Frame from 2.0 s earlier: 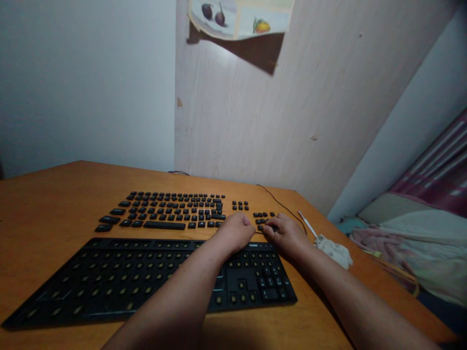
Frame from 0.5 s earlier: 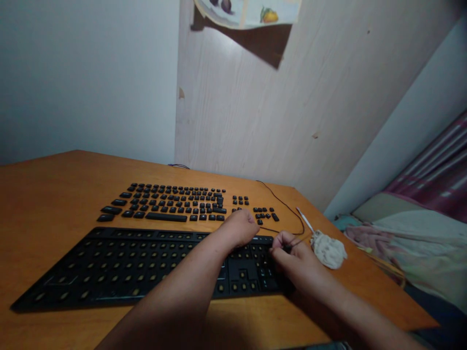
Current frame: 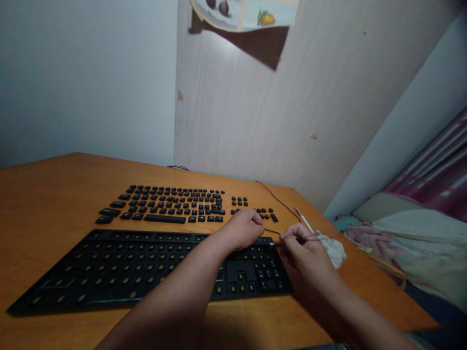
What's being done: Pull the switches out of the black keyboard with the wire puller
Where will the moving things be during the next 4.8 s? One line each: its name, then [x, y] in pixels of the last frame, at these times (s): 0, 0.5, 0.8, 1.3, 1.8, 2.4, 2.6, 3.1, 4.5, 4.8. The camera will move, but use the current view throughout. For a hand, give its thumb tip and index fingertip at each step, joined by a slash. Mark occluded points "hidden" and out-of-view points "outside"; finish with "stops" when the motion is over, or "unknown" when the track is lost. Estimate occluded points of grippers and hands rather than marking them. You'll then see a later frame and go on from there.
wire puller with black handle: [300, 240] [293, 232] [287, 237] [284, 227] [276, 228] [281, 224] [296, 223] [299, 241] [295, 252] [306, 247]
small black keycap: [273, 243] [266, 228] [265, 226] [270, 220] [266, 221] [265, 222] [265, 222] [265, 222] [265, 222] hidden
left hand: [259, 232]/[262, 230] [266, 236]/[267, 230] [264, 232]/[265, 228] [259, 224]/[258, 215] [252, 219]/[253, 216] [253, 222]/[254, 218] [253, 223]/[255, 221] [256, 229]/[256, 229] [259, 234]/[260, 234] [262, 233]/[263, 231]
right hand: [281, 235]/[287, 242] [281, 223]/[279, 227] [273, 228]/[268, 223] [272, 226]/[268, 220] [267, 225]/[265, 223] [271, 220]/[269, 216] [281, 216]/[274, 219] [282, 242]/[283, 253] [276, 249]/[286, 265] [286, 239]/[291, 255]

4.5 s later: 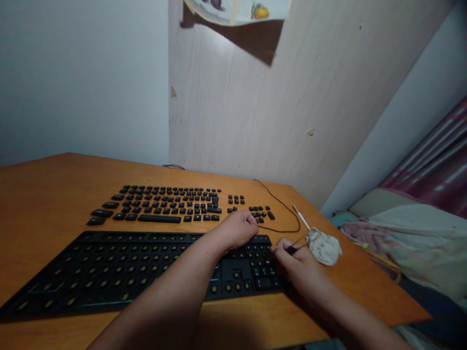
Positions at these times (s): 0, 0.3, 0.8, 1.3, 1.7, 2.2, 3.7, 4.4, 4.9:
wire puller with black handle: [291, 250] [302, 244] [291, 233] [282, 243] [287, 227] [278, 224] [301, 246] [277, 256] [271, 257]
small black keycap: [272, 253] [275, 249] [266, 227] [262, 226] [272, 218] [267, 219] stops
left hand: [255, 232]/[256, 233] [258, 231]/[260, 229] [267, 235]/[268, 230] [262, 233]/[262, 220] [259, 224]/[257, 214] [251, 217]/[250, 214] [250, 226]/[252, 228] [253, 226]/[252, 230] [253, 229]/[250, 232]
right hand: [272, 247]/[283, 263] [282, 237]/[287, 253] [274, 225]/[271, 235] [268, 235]/[264, 225] [275, 223]/[274, 219] [271, 223]/[268, 219] [280, 243]/[284, 260] [258, 257]/[263, 272] [254, 259]/[258, 273]

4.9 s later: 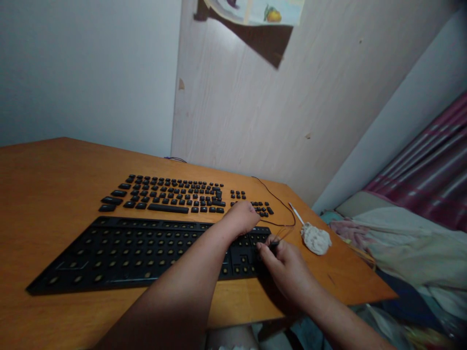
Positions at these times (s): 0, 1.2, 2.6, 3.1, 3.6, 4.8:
wire puller with black handle: [274, 244] [293, 208] [270, 208] [272, 208] [274, 208] [269, 222]
small black keycap: [259, 259] [274, 218] [258, 218] [256, 214] [254, 210] [258, 218]
left hand: [256, 221]/[254, 223] [251, 224]/[252, 227] [254, 225]/[256, 227] [251, 226]/[255, 223] [254, 214]/[252, 213] [249, 224]/[250, 222]
right hand: [259, 246]/[262, 258] [280, 204]/[280, 219] [261, 208]/[261, 217] unknown

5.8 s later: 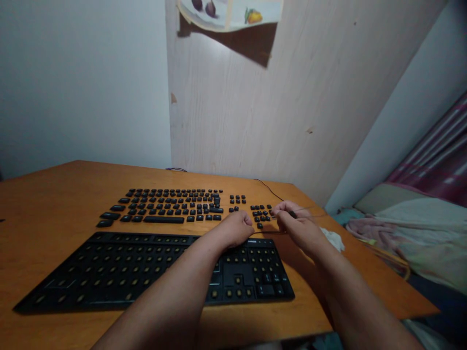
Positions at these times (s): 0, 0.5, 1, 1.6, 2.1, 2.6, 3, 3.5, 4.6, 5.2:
wire puller with black handle: [293, 215] [289, 256] [281, 266] [307, 251] [299, 236] [282, 243] [287, 226] [278, 227] [279, 229] [286, 224]
small black keycap: hidden hidden [262, 283] [272, 256] [267, 232] [266, 231] [274, 222] [266, 224] stops
left hand: [250, 232]/[251, 229] [251, 234]/[251, 229] [252, 235]/[252, 231] [255, 235]/[258, 232] [271, 237]/[272, 231] [266, 236]/[267, 222] [254, 218]/[252, 213] [252, 220]/[252, 216] [254, 226]/[256, 225] [255, 227]/[256, 226]
right hand: [275, 212]/[273, 218] [270, 258]/[277, 266] [264, 268]/[268, 277] [288, 242]/[293, 260] [283, 228]/[281, 240] [270, 241]/[267, 231] [277, 226]/[274, 220] [270, 227]/[267, 222] [278, 231]/[269, 225] [275, 221]/[270, 219]

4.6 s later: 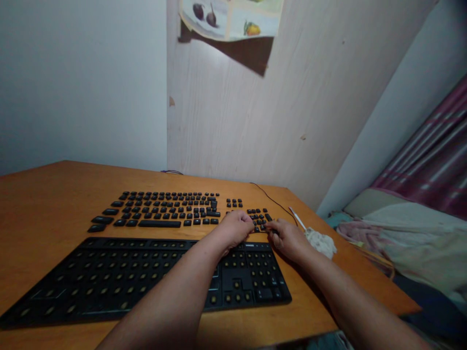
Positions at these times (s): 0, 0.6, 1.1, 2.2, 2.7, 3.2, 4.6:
wire puller with black handle: [275, 232] [282, 228] [301, 261] [306, 262] [302, 236] [285, 233] [290, 211]
small black keycap: hidden hidden hidden [279, 276] [272, 235] [262, 228] hidden
left hand: [252, 230]/[254, 229] [253, 230]/[254, 230] [254, 235]/[255, 233] [254, 237]/[255, 237] [273, 242]/[276, 235] [263, 235]/[263, 229] [251, 223]/[252, 221]
right hand: [274, 234]/[265, 229] [272, 225]/[267, 222] [285, 267]/[282, 269] [286, 256]/[295, 271] [283, 228]/[286, 240] [273, 230]/[268, 222] [284, 208]/[281, 211]

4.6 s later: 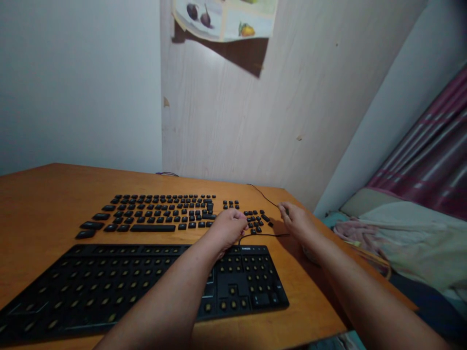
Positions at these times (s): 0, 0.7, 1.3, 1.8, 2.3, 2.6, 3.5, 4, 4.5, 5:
wire puller with black handle: [287, 212] [277, 220] [281, 218] [282, 218] [280, 219] [283, 218] [288, 218] [292, 217] [287, 223] [274, 225]
right hand: [280, 209]/[278, 212] [271, 226]/[273, 226] [272, 224]/[273, 228] [273, 224]/[276, 226] [273, 229]/[275, 229] [274, 225]/[275, 229] [278, 223]/[282, 228] [284, 227]/[282, 226] [279, 232]/[278, 229] [268, 232]/[263, 228]

